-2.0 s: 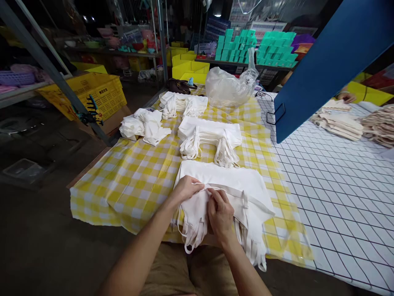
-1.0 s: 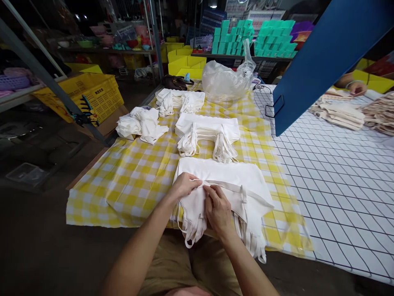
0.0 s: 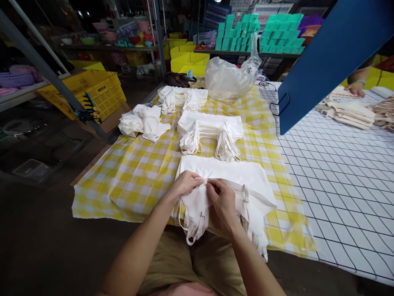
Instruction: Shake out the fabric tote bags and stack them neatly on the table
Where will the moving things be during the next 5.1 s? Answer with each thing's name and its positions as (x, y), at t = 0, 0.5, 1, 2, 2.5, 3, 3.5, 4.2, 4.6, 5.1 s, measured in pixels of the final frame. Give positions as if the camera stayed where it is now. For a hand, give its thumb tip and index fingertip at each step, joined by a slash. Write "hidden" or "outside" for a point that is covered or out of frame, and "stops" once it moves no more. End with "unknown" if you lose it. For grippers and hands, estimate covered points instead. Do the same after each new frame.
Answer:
white fabric tote bag: (224, 178) (222, 178) (223, 176) (223, 176) (223, 175) (223, 175) (222, 181) (221, 186) (220, 190) (220, 191)
left hand: (207, 180)/(203, 185) (207, 180)/(205, 185) (208, 181)/(204, 185) (207, 181)/(204, 186) (207, 181)/(204, 185) (206, 181)/(203, 186) (206, 180)/(203, 185) (198, 186)/(200, 178) (194, 203)/(196, 189) (193, 211)/(193, 195)
right hand: (209, 184)/(204, 184) (209, 183)/(204, 183) (209, 183)/(204, 183) (208, 183)/(204, 183) (208, 183)/(204, 183) (208, 183)/(203, 184) (239, 189)/(243, 182) (257, 195)/(255, 190) (261, 216)/(261, 215) (267, 223)/(270, 229)

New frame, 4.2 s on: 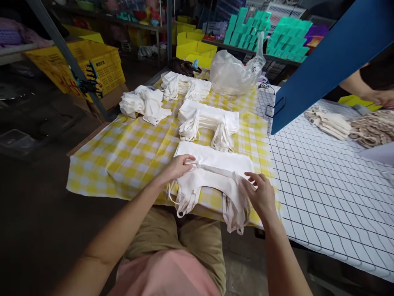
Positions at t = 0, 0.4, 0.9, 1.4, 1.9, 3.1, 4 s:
white fabric tote bag: (214, 169) (213, 172) (213, 172) (213, 169) (212, 167) (215, 167) (243, 113)
left hand: (194, 167)/(196, 161) (189, 180)/(192, 170) (188, 185)/(188, 174) (180, 229)/(194, 208) (182, 149)/(178, 147) (181, 149)/(182, 148) (197, 92)/(190, 93)
right hand: (244, 179)/(242, 176) (244, 197)/(244, 197) (248, 203)/(250, 208) (261, 252)/(249, 228) (251, 165)/(254, 165) (250, 165)/(256, 173) (304, 125)/(299, 128)

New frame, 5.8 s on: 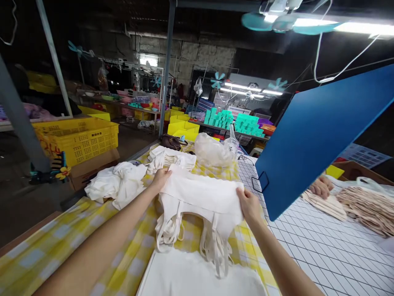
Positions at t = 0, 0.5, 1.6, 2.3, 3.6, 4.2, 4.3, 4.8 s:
white fabric tote bag: (200, 278) (200, 278) (203, 279) (205, 276) (203, 289) (202, 283) (201, 283) (198, 287)
left hand: (173, 172)/(173, 176) (172, 175)/(172, 173) outside outside outside (158, 273)/(154, 262) (157, 274)/(154, 263) (161, 261)/(157, 264)
right hand: (237, 189)/(236, 198) (226, 191)/(225, 196) outside outside outside outside outside outside

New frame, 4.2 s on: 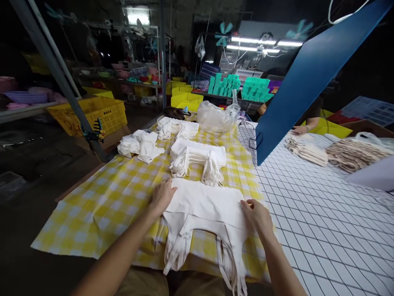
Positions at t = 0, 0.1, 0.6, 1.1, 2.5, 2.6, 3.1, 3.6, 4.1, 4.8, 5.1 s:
white fabric tote bag: (206, 208) (205, 208) (203, 208) (210, 201) (207, 206) (216, 206) (202, 161) (203, 149) (200, 152) stops
left hand: (175, 187)/(172, 184) (175, 188)/(172, 185) (177, 182)/(174, 183) (181, 172)/(179, 175) (163, 203)/(169, 203) (164, 184)/(166, 186) (158, 136)/(157, 142) (178, 130)/(178, 133) (179, 136)/(179, 137) (175, 169)/(177, 166) (188, 221)/(187, 209)
right hand: (243, 200)/(245, 202) (241, 200)/(242, 202) (237, 197)/(245, 206) (250, 191)/(248, 193) (267, 225)/(262, 224) (273, 205)/(267, 203) (249, 155)/(248, 156) (228, 136)/(227, 142) (223, 145)/(223, 149) (230, 178)/(231, 177) (229, 217)/(231, 217)

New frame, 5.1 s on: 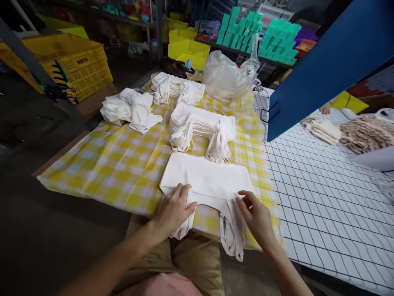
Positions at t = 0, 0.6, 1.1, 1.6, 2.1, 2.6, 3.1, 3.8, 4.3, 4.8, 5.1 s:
white fabric tote bag: (207, 183) (208, 184) (209, 184) (210, 181) (210, 187) (209, 190) (210, 188) (208, 182) (208, 184) (261, 146) (220, 193)
left hand: (192, 200)/(190, 188) (185, 199)/(191, 194) (192, 176)/(187, 183) (193, 176)/(191, 181) (173, 208)/(175, 200) (168, 218)/(170, 204) (167, 224)/(173, 208) (174, 162)/(174, 156) (178, 160)/(175, 162) (190, 114)/(187, 110) (165, 184)/(168, 186)
right hand: (237, 198)/(237, 197) (232, 201)/(225, 196) (232, 185)/(230, 188) (232, 185)/(232, 187) (255, 213)/(258, 203) (271, 236)/(270, 226) (253, 238)/(248, 232) (247, 178)/(246, 175) (245, 177)/(246, 182) (336, 160)/(334, 156) (268, 217)/(269, 216)

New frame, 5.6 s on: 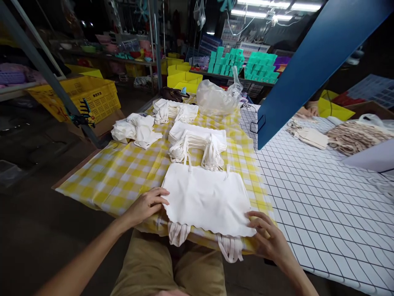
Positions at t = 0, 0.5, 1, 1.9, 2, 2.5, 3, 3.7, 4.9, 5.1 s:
white fabric tote bag: (207, 200) (213, 161) (203, 127) (199, 135) stops
white fabric tote bag: (200, 177) (200, 177) (200, 177) (200, 177) (200, 177) (200, 177) (204, 187) stops
left hand: (161, 203)/(168, 207) (156, 134)/(157, 143) (173, 108)/(171, 113) (177, 122)/(176, 123) (177, 122)/(174, 120) (177, 167)/(179, 162) (187, 205)/(187, 191) (187, 185)/(187, 190) (180, 190)/(181, 186) (176, 204)/(177, 197)
right hand: (251, 227)/(250, 230) (275, 160)/(272, 164) (237, 117)/(237, 123) (225, 131)/(226, 133) (225, 131)/(228, 132) (239, 170)/(239, 172) (218, 203)/(220, 199) (225, 192)/(221, 193) (233, 200)/(234, 196) (245, 218)/(243, 210)

